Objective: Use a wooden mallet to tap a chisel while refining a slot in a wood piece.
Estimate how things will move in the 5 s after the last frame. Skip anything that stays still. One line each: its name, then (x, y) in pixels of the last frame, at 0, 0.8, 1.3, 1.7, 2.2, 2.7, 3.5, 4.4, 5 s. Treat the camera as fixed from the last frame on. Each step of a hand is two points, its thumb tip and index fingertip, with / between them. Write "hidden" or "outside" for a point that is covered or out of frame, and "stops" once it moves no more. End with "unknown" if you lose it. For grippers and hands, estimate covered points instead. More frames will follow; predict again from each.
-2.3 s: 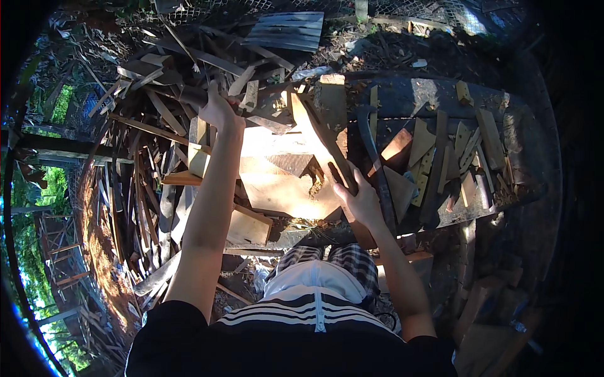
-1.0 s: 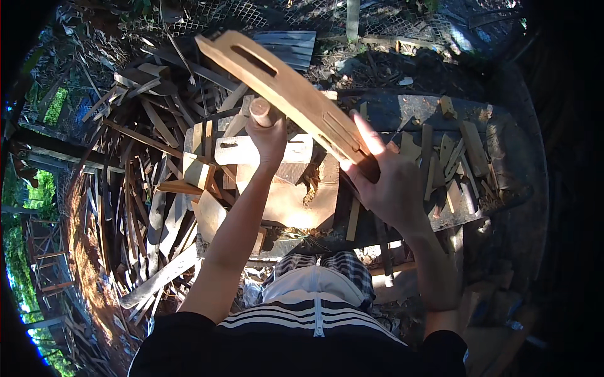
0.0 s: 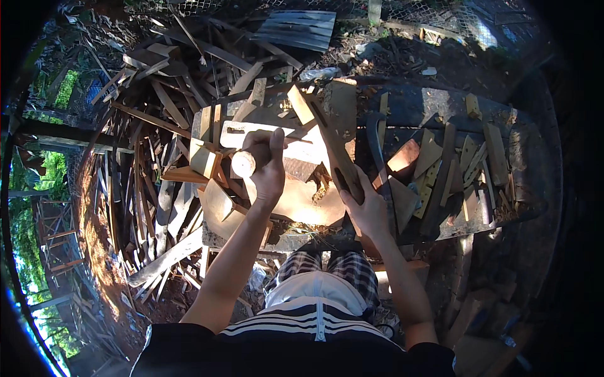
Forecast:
wooden-handled chisel: (264, 151) (232, 117) (241, 112) (228, 117) (262, 86) (271, 89) (276, 83) (256, 82) (233, 111)
long mortised wooden beam (mallet): (332, 151) (319, 147) (318, 148) (320, 146) (321, 145) (322, 145) (346, 55) (334, 159) (335, 164)
left hand: (279, 132)/(272, 140) (209, 93)/(220, 102) (224, 86)/(225, 95) (191, 82)/(201, 82) (258, 44)/(260, 67) (263, 52)/(268, 74) (292, 72)/(284, 67) (262, 55)/(262, 69) (198, 86)/(203, 97)
right hand: (342, 191)/(356, 166) (345, 197)/(354, 168) (344, 194)/(354, 166) (342, 191)/(355, 164) (342, 190)/(354, 165) (342, 191)/(354, 164) (380, 118)/(396, 65) (345, 191)/(352, 166) (345, 193)/(340, 178)

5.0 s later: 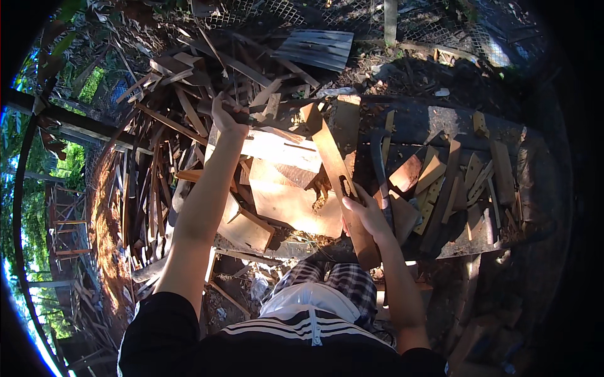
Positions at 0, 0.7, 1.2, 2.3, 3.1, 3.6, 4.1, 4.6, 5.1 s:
wooden-handled chisel: (247, 119) (287, 103) (294, 98) (337, 110) (258, 109) (278, 102) (308, 96) (316, 101) (293, 92)
long mortised wooden beam (mallet): (338, 174) (359, 172) (369, 151) (340, 85) (337, 173) (337, 172) (351, 174) (320, 84) (345, 86)
left hand: (218, 94)/(222, 104) (297, 79)/(291, 91) (309, 91)/(302, 95) (349, 114)/(346, 98) (239, 82)/(240, 90) (286, 80)/(283, 89) (326, 100)/(316, 96) (336, 97)/(331, 91) (308, 90)/(302, 94)
right hand: (344, 202)/(342, 189) (365, 206)/(365, 190) (374, 188)/(383, 165) (389, 142)/(396, 91) (346, 204)/(353, 184) (349, 206)/(356, 185) (353, 199)/(359, 180) (375, 137)/(381, 87) (368, 149)/(383, 112)

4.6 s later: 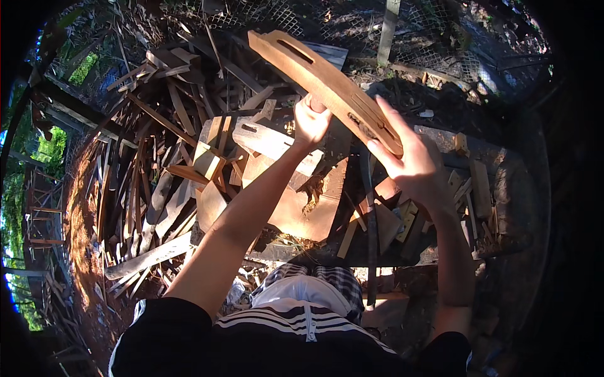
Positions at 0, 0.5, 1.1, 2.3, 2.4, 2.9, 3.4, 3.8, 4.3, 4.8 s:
wooden-handled chisel: (317, 106) (295, 95) (233, 132) (273, 124) (272, 124) (283, 116) (296, 118) (286, 122) (262, 166) (239, 122)
long mortised wooden beam (mallet): (332, 90) (350, 94) (322, 165) (340, 174) (340, 175) (344, 142) (301, 92) (334, 100) (326, 173) (332, 173)
left hand: (336, 104)/(332, 98) (309, 95)/(303, 99) (206, 118)/(213, 120) (286, 118)/(268, 113) (285, 118)/(269, 115) (304, 115)/(299, 116) (316, 119)/(311, 111) (305, 122)/(299, 124) (266, 156)/(260, 155) (216, 105)/(218, 103)
right hand: (376, 139)/(384, 98) (366, 151)/(380, 120) (328, 194)/(342, 183) (342, 200)/(345, 187) (343, 202)/(347, 189) (353, 189)/(365, 164) (354, 171)/(364, 111) (352, 172)/(362, 133) (328, 199)/(336, 183) (337, 201)/(339, 189)

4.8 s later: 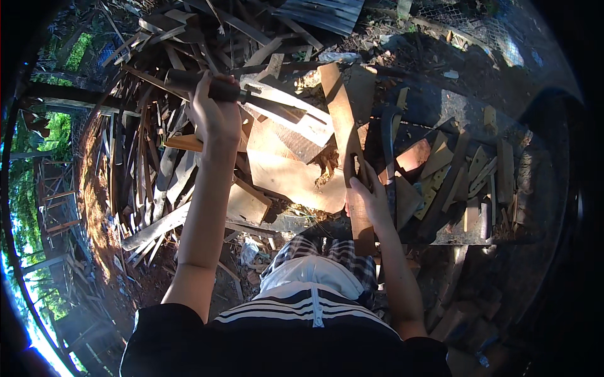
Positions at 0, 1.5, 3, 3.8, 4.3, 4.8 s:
wooden-handled chisel: (234, 93) (314, 70) (251, 74) (289, 66) (307, 71) (312, 165)
long mortised wooden beam (mallet): (347, 146) (384, 119) (344, 154) (430, 79) (344, 40) (345, 135)
left hand: (204, 76)/(207, 74) (339, 68)/(327, 58) (234, 40)/(236, 55) (312, 61)/(301, 60) (328, 75)/(321, 65) (335, 165)/(328, 162)
right hand: (353, 180)/(356, 163) (384, 160)/(395, 135) (345, 179)/(355, 160) (419, 133)/(446, 81) (387, 120)/(412, 55) (353, 174)/(370, 146)

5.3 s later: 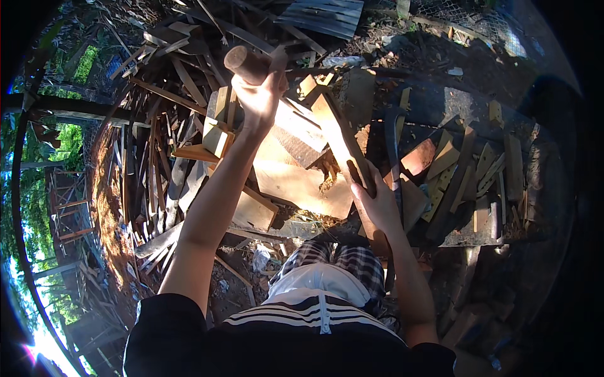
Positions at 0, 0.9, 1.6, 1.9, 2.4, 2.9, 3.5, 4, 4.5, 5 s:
wooden-handled chisel: (264, 83) (294, 69) (301, 65) (296, 68) (301, 64) (279, 82) (224, 122) (274, 135) (290, 129) (220, 103)
long mortised wooden beam (mallet): (345, 156) (375, 96) (322, 33) (318, 58) (367, 151) (337, 171) (343, 169) (361, 170) (366, 182) (369, 170)
pale slotted wood piece: (292, 120) (292, 120) (292, 120) (292, 120) (292, 120) (292, 120) (292, 120) (282, 123) (283, 125) (282, 131)
left hand: (283, 59)/(275, 69) (313, 68)/(303, 69) (322, 71)/(315, 68) (317, 69)/(312, 60) (328, 59)/(318, 62) (301, 74)/(295, 83) (193, 105)/(201, 111) (296, 141)/(301, 114) (291, 141)/(298, 117) (225, 86)/(215, 81)
right hand: (355, 186)/(366, 164) (385, 154)/(399, 120) (385, 120)/(395, 53) (375, 125)/(385, 71) (367, 177)/(378, 155) (348, 210)/(365, 185) (355, 207)/(368, 181) (365, 205)/(367, 185) (371, 211)/(374, 192) (375, 201)/(376, 184)

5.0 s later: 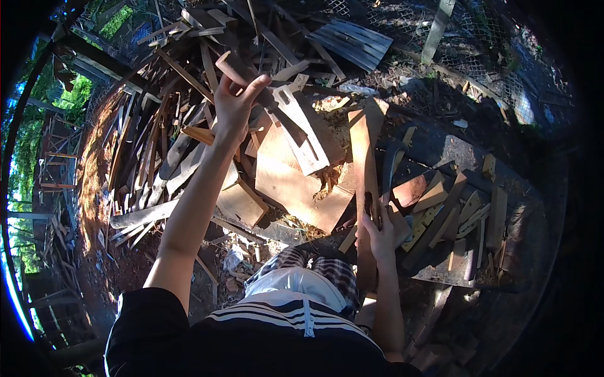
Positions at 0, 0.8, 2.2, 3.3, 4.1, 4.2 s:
wooden-handled chisel: (253, 90) (273, 90) (283, 115) (323, 116) (312, 122) (308, 111)
long mortised wooden beam (mallet): (365, 188) (368, 191) (366, 188) (374, 59) (320, 114) (340, 107)
left hand: (263, 77)/(254, 70) (291, 78)/(285, 85) (305, 104)/(299, 110) (342, 117)/(332, 105) (338, 119)/(332, 112) (326, 110)/(321, 106)
right hand: (365, 217)/(368, 203) (366, 222)/(369, 207) (362, 221)/(371, 206) (374, 194)/(408, 140) (364, 197)/(385, 150) (363, 197)/(389, 155)

